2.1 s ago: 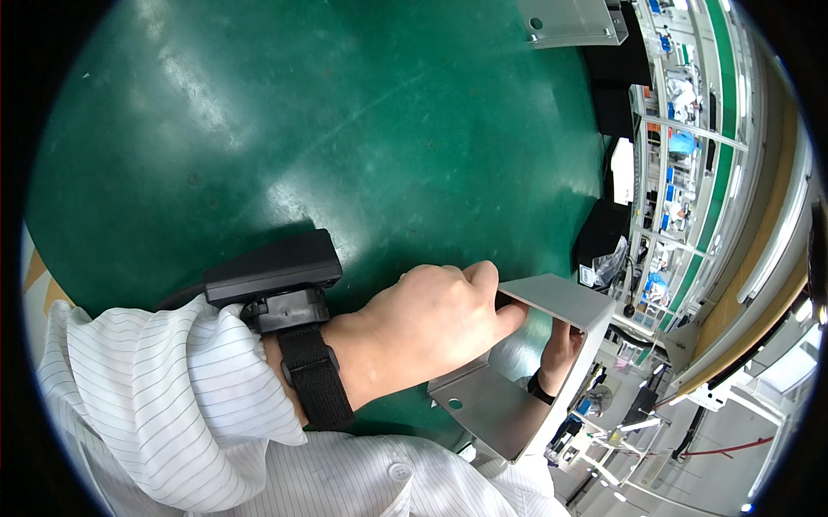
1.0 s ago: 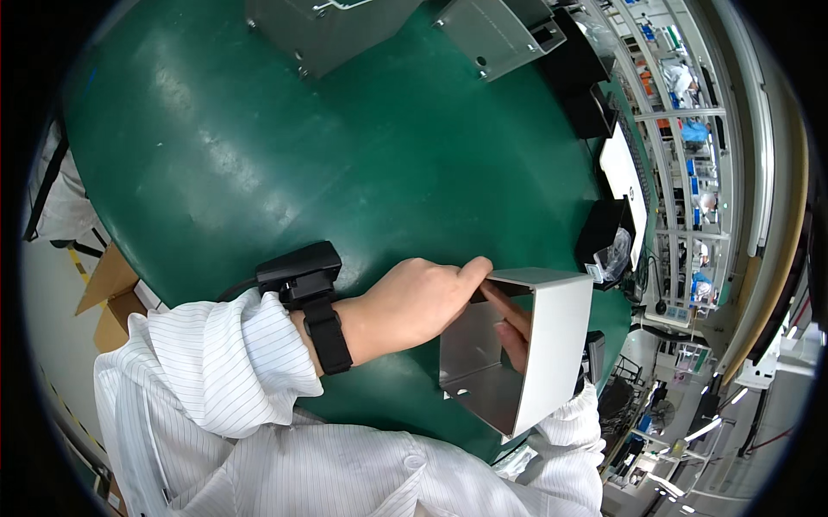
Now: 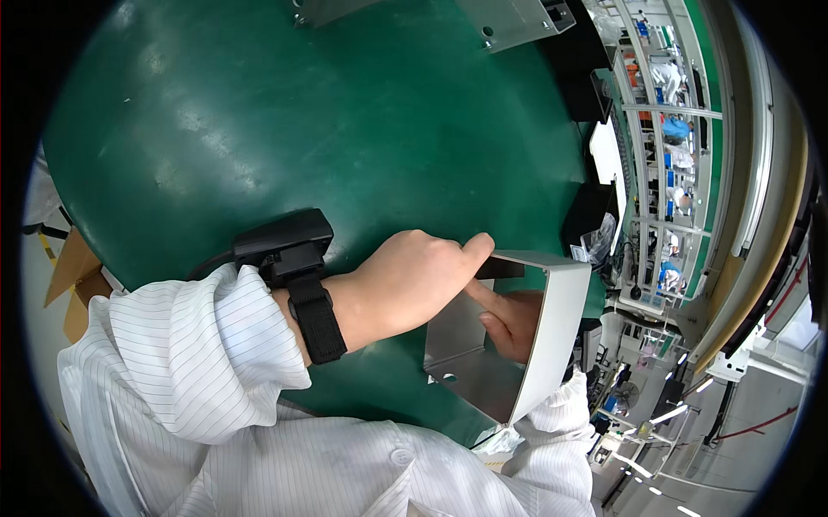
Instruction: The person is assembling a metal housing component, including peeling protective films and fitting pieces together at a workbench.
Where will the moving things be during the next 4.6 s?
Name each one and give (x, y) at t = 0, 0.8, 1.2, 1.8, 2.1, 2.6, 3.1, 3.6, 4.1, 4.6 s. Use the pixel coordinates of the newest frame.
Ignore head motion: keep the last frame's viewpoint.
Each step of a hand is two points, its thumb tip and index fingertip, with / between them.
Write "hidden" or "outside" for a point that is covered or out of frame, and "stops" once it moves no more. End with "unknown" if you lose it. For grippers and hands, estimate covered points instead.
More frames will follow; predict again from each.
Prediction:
gray metal housing with black strip: (508, 331) (510, 330) (489, 312) (486, 282) (468, 272) (464, 268) (465, 263) (465, 263) (456, 221) (459, 236)
left hand: (456, 276)/(472, 250) (457, 270)/(471, 250) (440, 255)/(460, 228) (465, 228)/(466, 203) (470, 226)/(472, 211) (467, 234)/(473, 206) (445, 229)/(459, 201) (439, 229)/(430, 215) (445, 184)/(441, 183) (452, 204)/(451, 202)
right hand: (485, 306)/(472, 266) (546, 302)/(538, 273) (496, 251)/(501, 261) (497, 263)/(497, 234) (492, 252)/(486, 233) (490, 243)/(487, 223) (487, 252)/(491, 234) (486, 262)/(485, 249) (552, 295)/(549, 283) (564, 320)/(554, 308)

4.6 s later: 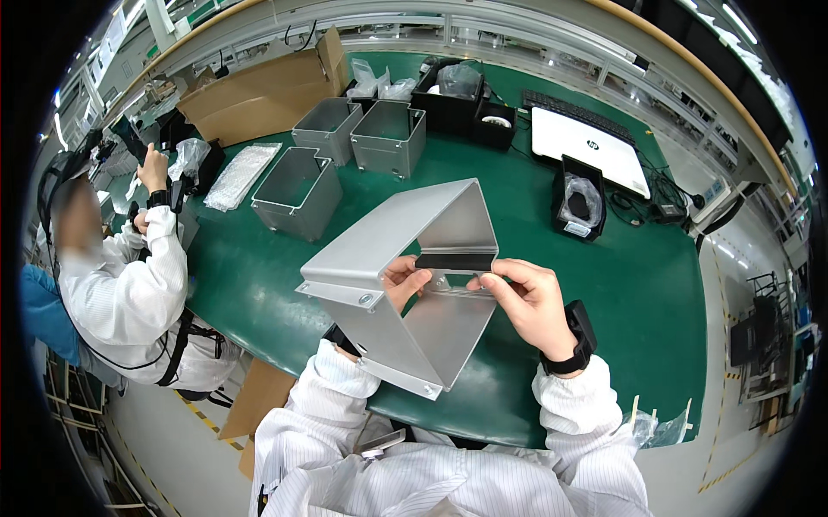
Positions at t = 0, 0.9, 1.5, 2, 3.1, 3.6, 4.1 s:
gray metal housing with black strip: (406, 282) (446, 241) (487, 263) (499, 279) (477, 290) (476, 291) (471, 293)
left hand: (420, 272)/(424, 271) (409, 269)/(416, 256) (442, 292)/(437, 292) (446, 297)/(435, 298) (442, 279)/(434, 267) (450, 278)/(445, 259) (451, 281)/(445, 267)
right hand: (480, 281)/(475, 279) (498, 260)/(485, 267) (517, 252)/(508, 275) (521, 266)/(510, 276) (507, 271)/(505, 262) (474, 281)/(450, 265) (468, 285)/(450, 264)

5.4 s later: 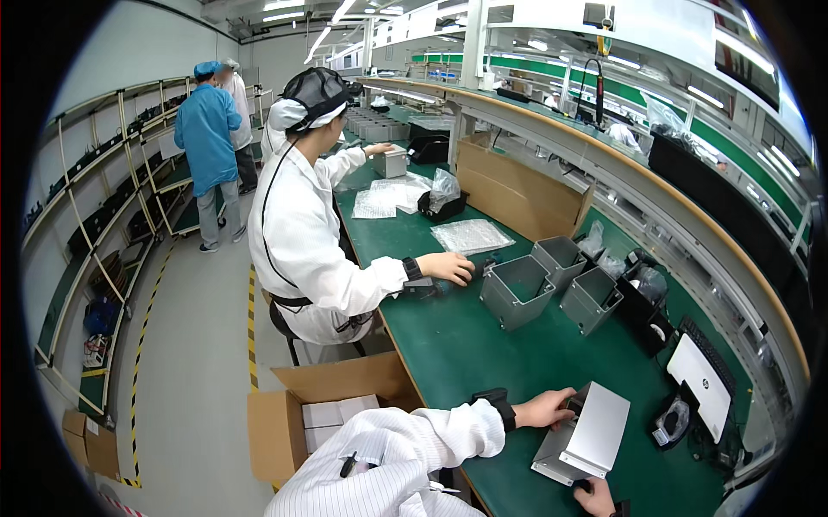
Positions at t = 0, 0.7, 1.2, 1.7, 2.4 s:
gray metal housing with black strip: (583, 434) (604, 383) (566, 339) (561, 327) (516, 299)
left hand: (572, 413)/(576, 396) (531, 329)/(532, 306) (513, 312)/(516, 294) (536, 344)/(541, 320) (334, 377)/(330, 363)
right hand: (574, 487)/(577, 477) (589, 418)/(595, 418) (549, 362)/(558, 360) (542, 359)/(550, 339) (431, 430)/(434, 393)

